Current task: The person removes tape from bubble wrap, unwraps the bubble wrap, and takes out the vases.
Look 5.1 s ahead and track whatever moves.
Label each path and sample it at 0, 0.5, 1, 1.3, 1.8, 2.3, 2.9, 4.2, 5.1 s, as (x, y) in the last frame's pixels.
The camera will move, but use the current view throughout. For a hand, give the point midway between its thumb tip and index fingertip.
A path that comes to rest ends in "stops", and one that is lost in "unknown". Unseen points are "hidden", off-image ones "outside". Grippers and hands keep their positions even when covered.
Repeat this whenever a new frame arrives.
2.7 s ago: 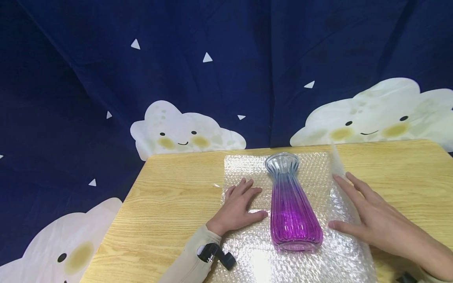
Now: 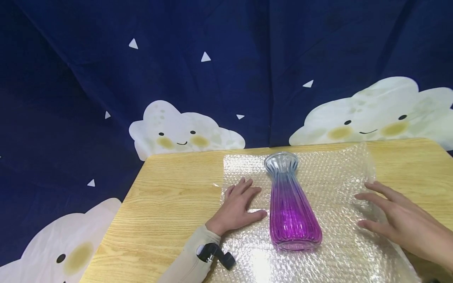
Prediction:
right hand: (357, 212) (357, 212) (361, 213) (364, 215) (368, 217) (374, 217) (375, 223) (380, 243) (363, 233)

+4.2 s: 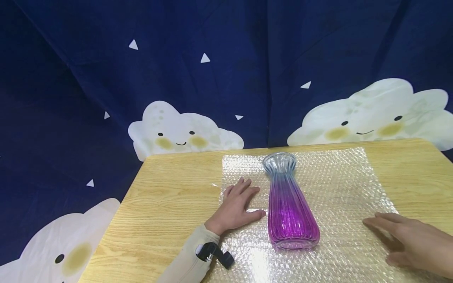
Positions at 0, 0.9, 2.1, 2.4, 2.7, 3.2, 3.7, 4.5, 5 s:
right hand: (377, 241) (360, 232) (347, 213) (352, 213) (348, 207) (339, 198) (329, 201) (319, 198) (314, 193)

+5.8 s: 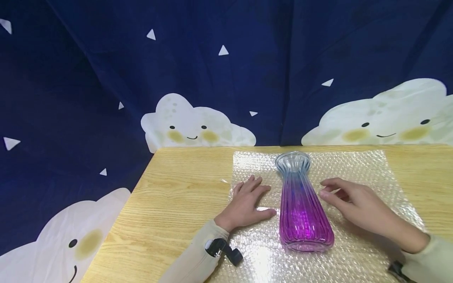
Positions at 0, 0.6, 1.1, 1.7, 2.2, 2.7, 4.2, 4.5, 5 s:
right hand: (323, 188) (317, 185) (314, 184) (311, 185) (308, 184) (304, 180) (293, 172) stops

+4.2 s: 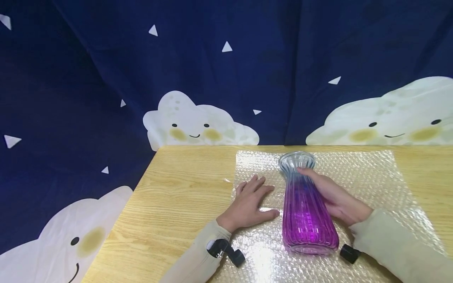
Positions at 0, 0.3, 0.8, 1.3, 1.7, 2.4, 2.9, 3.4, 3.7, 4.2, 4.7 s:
purple and blue glass vase: (306, 205) (307, 205) (310, 205) (311, 206) (312, 206) (312, 206) (312, 206) (313, 205) (313, 206) stops

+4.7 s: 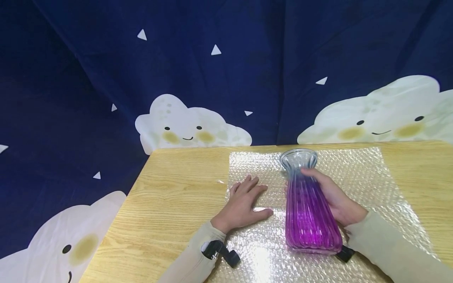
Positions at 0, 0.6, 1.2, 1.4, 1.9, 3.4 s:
purple and blue glass vase: (309, 204) (309, 205) (309, 208) (309, 210) (310, 215) (314, 230)
right hand: (296, 172) (297, 174) (296, 175) (297, 174) (296, 176) (301, 198)

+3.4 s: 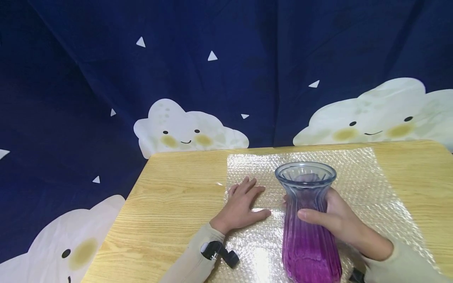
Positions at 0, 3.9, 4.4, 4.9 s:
purple and blue glass vase: (310, 228) (322, 250) (326, 247) (333, 238)
right hand: (297, 197) (313, 238) (315, 234) unknown

